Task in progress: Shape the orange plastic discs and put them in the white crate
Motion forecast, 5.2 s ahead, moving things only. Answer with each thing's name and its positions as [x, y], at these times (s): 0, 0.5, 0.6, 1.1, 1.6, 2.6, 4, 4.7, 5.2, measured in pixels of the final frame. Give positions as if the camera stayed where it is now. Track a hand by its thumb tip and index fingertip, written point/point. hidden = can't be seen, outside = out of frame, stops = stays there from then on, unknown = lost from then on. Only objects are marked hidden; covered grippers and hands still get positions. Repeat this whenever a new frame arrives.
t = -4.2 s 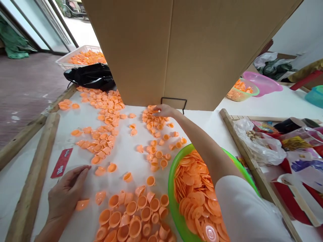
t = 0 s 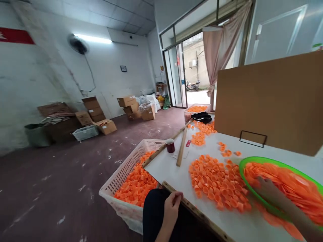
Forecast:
handful of orange plastic discs: [255, 182] [261, 199] [263, 203] [272, 229] outside hidden hidden hidden hidden
small orange plastic cup: hidden hidden hidden hidden hidden [224, 219] [224, 226] [222, 233] [199, 207]
orange plastic disc: hidden hidden hidden hidden hidden [257, 231] [229, 223] [224, 228] [201, 205]
left hand: [182, 194]/[184, 195] [178, 212]/[179, 212] [178, 213]/[180, 213] [186, 215]/[186, 213] [198, 194]/[198, 191] [225, 226]/[227, 219] [221, 215]/[224, 221] [224, 228]/[223, 232] [201, 208]/[198, 205]

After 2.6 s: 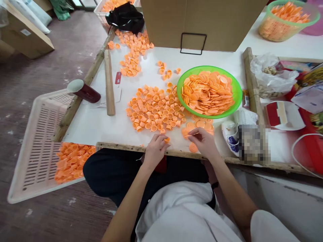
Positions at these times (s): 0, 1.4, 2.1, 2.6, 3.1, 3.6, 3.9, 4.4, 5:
small orange plastic cup: [167, 140] [165, 149] [164, 154] [144, 146] hidden hidden hidden hidden hidden
orange plastic disc: [187, 135] [168, 146] [165, 150] [145, 143] hidden hidden hidden hidden hidden
small orange plastic cup: hidden hidden hidden hidden hidden [166, 136] [167, 145] [169, 150] [169, 151]
orange plastic disc: hidden hidden hidden hidden [192, 135] [185, 137] [174, 146] [172, 149] [170, 153]
left hand: [168, 144]/[168, 139] [161, 144]/[165, 145] [165, 151]/[165, 151] [145, 147]/[144, 143] [135, 136]/[132, 132] [169, 139]/[166, 135] [173, 148]/[166, 144] [174, 155]/[168, 148] [169, 155]/[167, 148]
right hand: [190, 136]/[191, 136] [169, 149]/[168, 140] [164, 152]/[165, 150] [167, 146]/[168, 136] [193, 135]/[194, 134] [188, 135]/[187, 136] [176, 144]/[175, 138] [171, 150]/[167, 143] [169, 156]/[169, 148]

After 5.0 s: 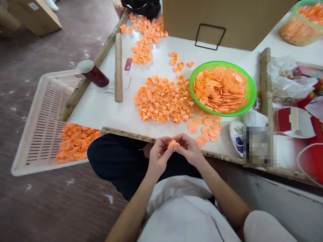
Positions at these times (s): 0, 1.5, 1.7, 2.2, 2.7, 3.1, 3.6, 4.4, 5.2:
small orange plastic cup: hidden hidden hidden [171, 136] [170, 139] [171, 139] [175, 140] [178, 143] [174, 141]
orange plastic disc: hidden hidden [198, 125] [175, 137] [173, 141] [174, 141] [177, 141] [181, 144] [175, 140]
left hand: [173, 147]/[171, 141] [143, 122]/[143, 119] [162, 123]/[161, 122] [171, 134]/[171, 138] [175, 141]/[173, 140] [174, 142]/[172, 140] [178, 144]/[176, 142] [179, 147]/[178, 143] [175, 144]/[174, 141]
right hand: [173, 148]/[174, 141] [194, 131]/[194, 123] [201, 127]/[197, 122] [177, 134]/[178, 133] [176, 141]/[173, 135] [176, 140]/[172, 135] [181, 134]/[175, 137] [198, 130]/[179, 140] [182, 126]/[175, 138]

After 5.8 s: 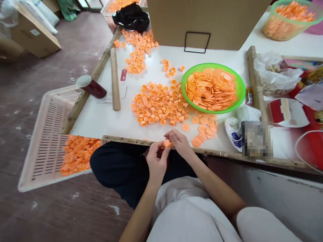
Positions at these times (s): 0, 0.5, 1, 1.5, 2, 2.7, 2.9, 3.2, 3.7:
small orange plastic cup: hidden hidden hidden [139, 126] [160, 136] [161, 138] [162, 138] [161, 144] [165, 142]
orange plastic disc: hidden hidden [185, 128] [185, 130] [169, 131] [163, 136] [164, 137] [166, 142] [167, 146]
left hand: [169, 149]/[167, 144] [168, 148]/[168, 147] [117, 131]/[117, 130] [144, 125]/[141, 125] [161, 137]/[157, 133] [164, 139]/[157, 134] [165, 141]/[159, 135] [170, 145]/[163, 138] [164, 148]/[163, 140]
right hand: [168, 134]/[168, 141] [163, 137]/[170, 145] [189, 128]/[188, 124] [185, 133]/[185, 131] [173, 132]/[170, 131] [169, 142]/[162, 136] [169, 142]/[164, 138] [167, 145]/[167, 138] [168, 150]/[169, 142]

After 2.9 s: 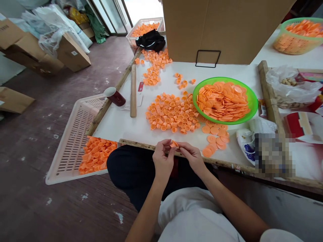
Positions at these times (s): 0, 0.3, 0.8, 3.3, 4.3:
orange plastic disc: [175, 144] [177, 149] [178, 152] hidden hidden
orange plastic disc: hidden hidden hidden [213, 137] [184, 145]
left hand: [176, 147]/[170, 141] [181, 152]/[174, 145] [175, 154]/[174, 146] unknown
right hand: [180, 149]/[175, 144] [178, 151]/[178, 145] [179, 156]/[180, 148] [209, 140]/[209, 136] [185, 144]/[187, 144]

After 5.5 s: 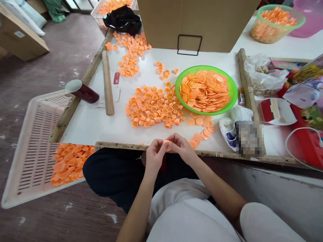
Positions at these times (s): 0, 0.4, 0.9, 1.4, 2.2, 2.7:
small orange plastic cup: [166, 145] [166, 149] [158, 143] [35, 140] hidden hidden
orange plastic disc: [167, 143] [167, 145] [159, 141] [37, 138] hidden hidden
orange plastic disc: hidden hidden hidden [190, 123] [165, 140] [166, 141]
left hand: [167, 143]/[166, 146] [165, 144]/[166, 148] [156, 143]/[154, 142] [128, 131]/[124, 125] [163, 140]/[164, 142] [164, 143]/[164, 140]
right hand: [168, 144]/[168, 143] [165, 145]/[167, 145] [165, 145]/[166, 137] [190, 124]/[188, 123] [165, 138]/[166, 136] [165, 140]/[164, 137]

